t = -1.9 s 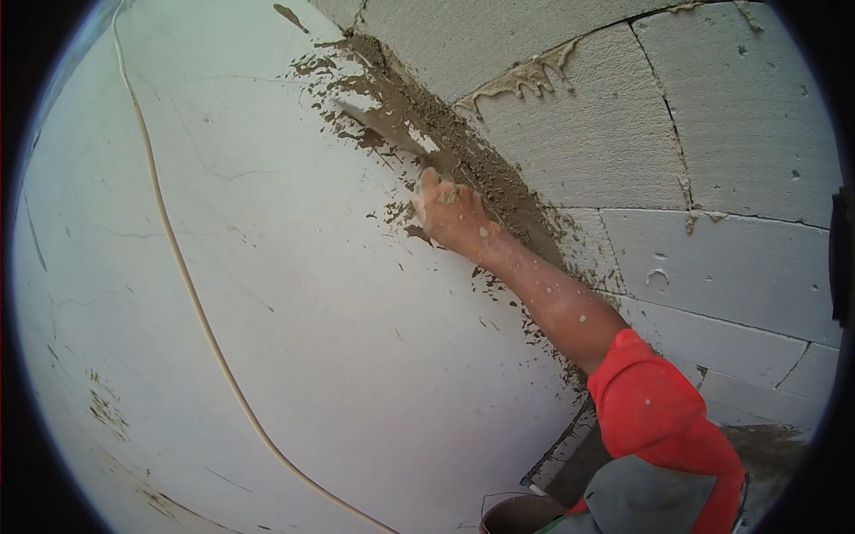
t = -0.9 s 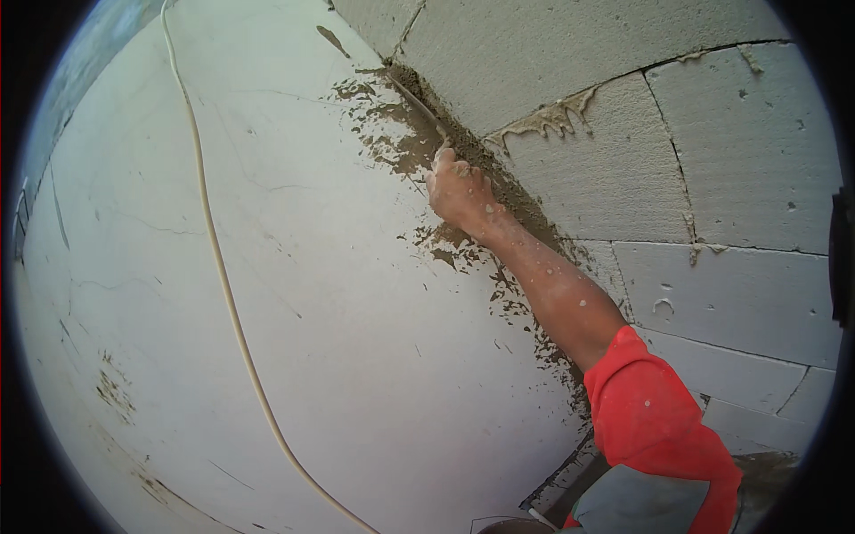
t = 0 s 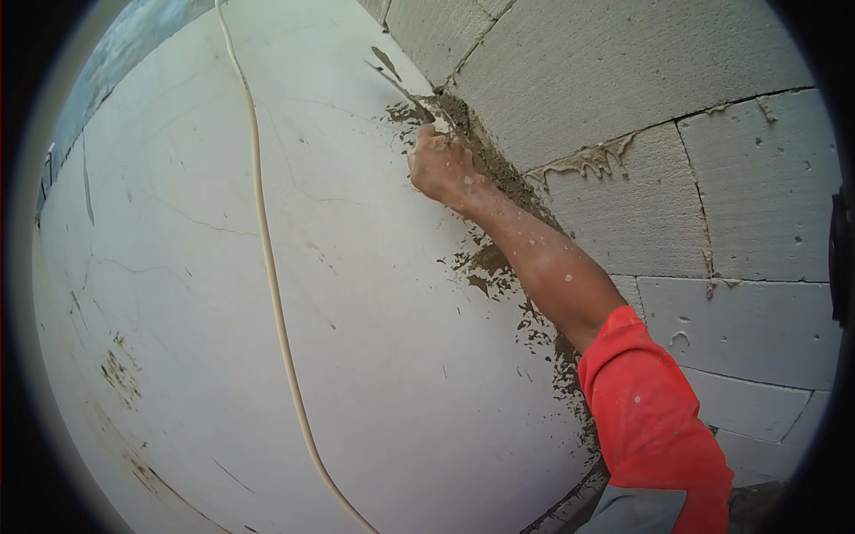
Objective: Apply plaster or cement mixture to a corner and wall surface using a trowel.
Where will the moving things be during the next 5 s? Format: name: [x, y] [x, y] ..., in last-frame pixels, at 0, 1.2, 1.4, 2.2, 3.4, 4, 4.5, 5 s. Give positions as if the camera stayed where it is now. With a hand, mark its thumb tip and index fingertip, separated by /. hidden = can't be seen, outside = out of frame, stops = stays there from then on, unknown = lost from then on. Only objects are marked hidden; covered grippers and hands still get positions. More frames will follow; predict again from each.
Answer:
pointed trowel with wooden handle: [414, 103] [412, 85] [415, 124] [467, 184] [520, 212] [545, 258] [550, 266] [557, 308]
right hand: [423, 144]/[437, 133] [417, 138]/[429, 117] [423, 164]/[436, 144] [462, 232]/[479, 221] [515, 270]/[532, 264] [543, 312]/[557, 303] [551, 312]/[566, 305] [552, 341]/[567, 333]

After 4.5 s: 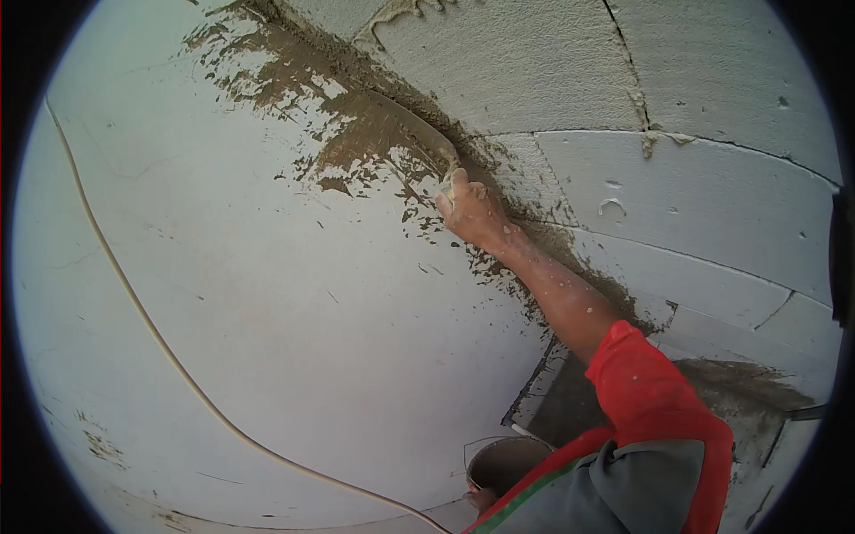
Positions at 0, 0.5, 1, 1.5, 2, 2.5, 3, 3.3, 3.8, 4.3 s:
pointed trowel with wooden handle: [427, 139] [447, 186] [425, 119] [400, 117] [455, 182] [475, 201] [455, 255] [497, 224] [507, 234] [516, 243]
left hand: [486, 491]/[473, 494] [491, 484]/[477, 484] [494, 477]/[482, 474] [495, 477]/[484, 476] [493, 485]/[483, 485] [479, 489]/[464, 491] [475, 495]/[458, 495] [475, 494]/[456, 496] [480, 497]/[458, 497] [480, 501]/[462, 501]
right hand: [441, 193]/[458, 180] [451, 226]/[467, 214] [425, 185]/[446, 171] [409, 168]/[432, 159] [461, 230]/[476, 220] [479, 252]/[492, 244] [471, 285]/[482, 272] [499, 265]/[513, 256] [512, 269]/[524, 261] [511, 274]/[522, 269]

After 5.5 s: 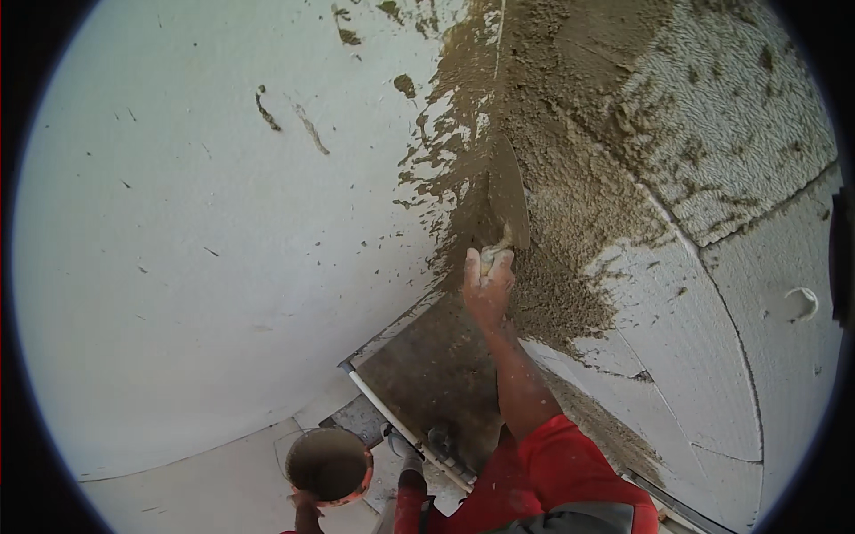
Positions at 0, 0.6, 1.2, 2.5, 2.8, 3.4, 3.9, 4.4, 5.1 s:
pointed trowel with wooden handle: [505, 214] [506, 230] [485, 242] [485, 254] [458, 282] [458, 345] [444, 309] [481, 271] [470, 288]
orange mortar bucket: [329, 466] [337, 479] [330, 478] [334, 497] [339, 499] [344, 511] [335, 507] [340, 501] [335, 498]
left hand: [313, 483]/[305, 477] [322, 492]/[319, 488] [304, 477]/[305, 475] [314, 515]/[320, 517] [318, 528]/[325, 532] outside [311, 525]/[314, 527] [316, 520]/[314, 518] [316, 518]/[311, 519]
right hand: [475, 255]/[489, 254] [471, 265]/[487, 264] [459, 267]/[472, 266] [463, 278]/[473, 278] [451, 291]/[460, 290] [446, 361]/[448, 362] [441, 315]/[432, 319] [487, 274]/[480, 276] [476, 286]/[467, 288]

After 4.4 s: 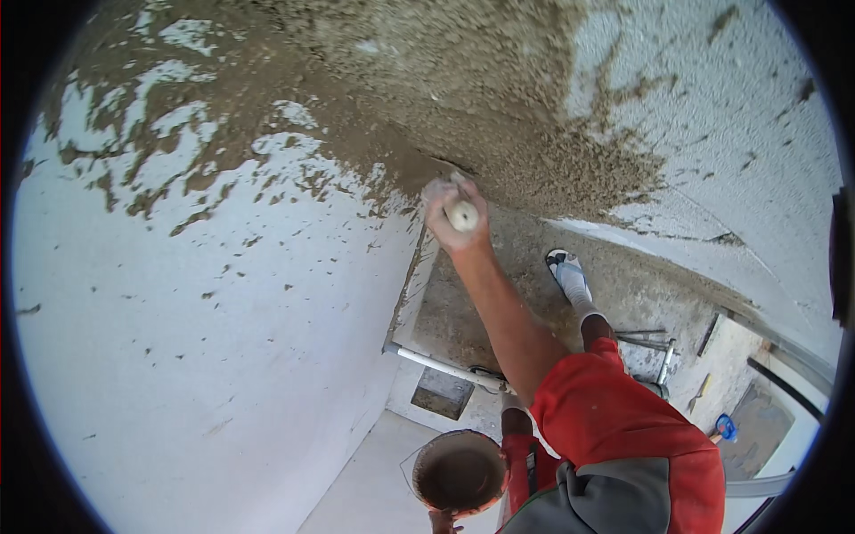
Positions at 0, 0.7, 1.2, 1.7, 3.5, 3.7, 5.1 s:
pointed trowel with wooden handle: [452, 180] [452, 206] [453, 221] [445, 227] [441, 165] [440, 195] [375, 148]
orange mortar bucket: [460, 473] [453, 475] [454, 466] [457, 469] [452, 455] [449, 456] [406, 463]
left hand: [446, 504]/[445, 500] [444, 504]/[441, 505] [448, 501]/[441, 500] [449, 501]/[439, 502] [441, 490]/[433, 489] [437, 490]/[433, 491] [398, 497]/[393, 493]
right hand: [461, 179]/[454, 187] [459, 200]/[449, 209] [458, 205]/[449, 215] [463, 215]/[454, 229] [465, 157]/[455, 168] [483, 210]/[463, 226] [394, 131]/[372, 144]

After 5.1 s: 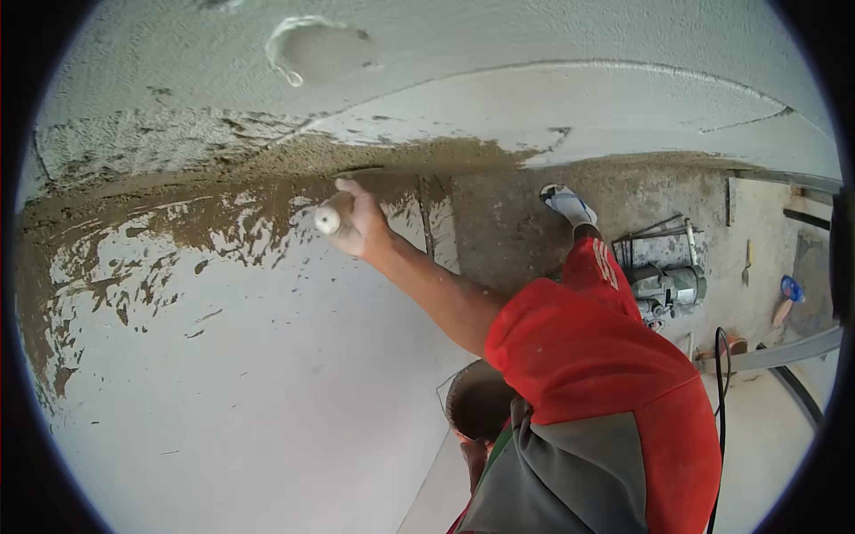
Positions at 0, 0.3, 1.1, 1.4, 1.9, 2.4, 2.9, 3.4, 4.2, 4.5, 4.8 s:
pointed trowel with wooden handle: [342, 196] [402, 230] [440, 187] [437, 195] [451, 202] [483, 205] [473, 194] [477, 213] [476, 210] [472, 202] [474, 200]
orange mortar bucket: [481, 403] [492, 400] [517, 387] [525, 385] [519, 373] [521, 365] [530, 366] [527, 365] [537, 374] stops
left hand: [482, 435]/[478, 434] [486, 433]/[481, 434] [517, 418]/[510, 422] [524, 417]/[516, 421] [520, 405]/[514, 409] [524, 390]/[519, 393] [535, 390]/[531, 393] [524, 389]/[528, 395] [538, 404]/[542, 408] [536, 404]/[540, 407] [531, 400]/[536, 399]
right hand: [345, 185]/[341, 194] [406, 262]/[407, 270] [439, 190]/[441, 191] [439, 204]/[442, 205] [469, 233]/[470, 233] [500, 227]/[506, 217] [491, 221]/[485, 208] [474, 236]/[485, 224] [471, 233]/[478, 227] [475, 218]/[479, 211] [485, 221]/[486, 216]

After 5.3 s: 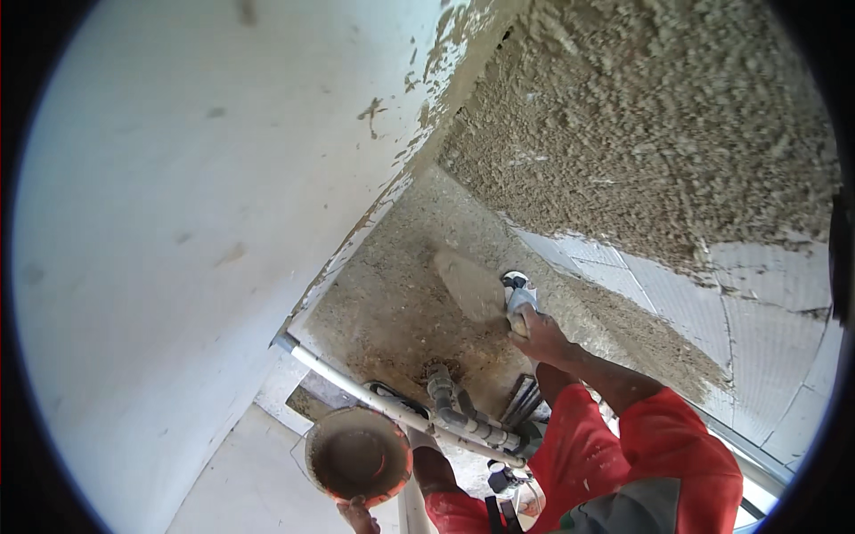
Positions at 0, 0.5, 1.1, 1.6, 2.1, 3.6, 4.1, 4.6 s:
pointed trowel with wooden handle: [481, 296] [499, 197] [473, 254] [428, 219] [436, 208] [484, 177] [506, 186] [539, 232]
orange mortar bucket: [358, 457] [369, 472] [372, 481] [362, 479] [358, 483] [376, 492] [378, 487] [385, 495]
left hand: [358, 495]/[353, 493] [377, 510]/[366, 504] [378, 519]/[364, 513] [372, 524]/[364, 518] outside/[370, 522] [384, 529]/[373, 528] [384, 527]/[371, 524] [390, 532]/[377, 523]
right hand: [515, 329]/[522, 307] [566, 276]/[564, 264] [476, 294]/[487, 281] [417, 242]/[428, 234] [431, 233]/[454, 220] [507, 206]/[520, 194] [534, 240]/[549, 218] [572, 275]/[581, 273]

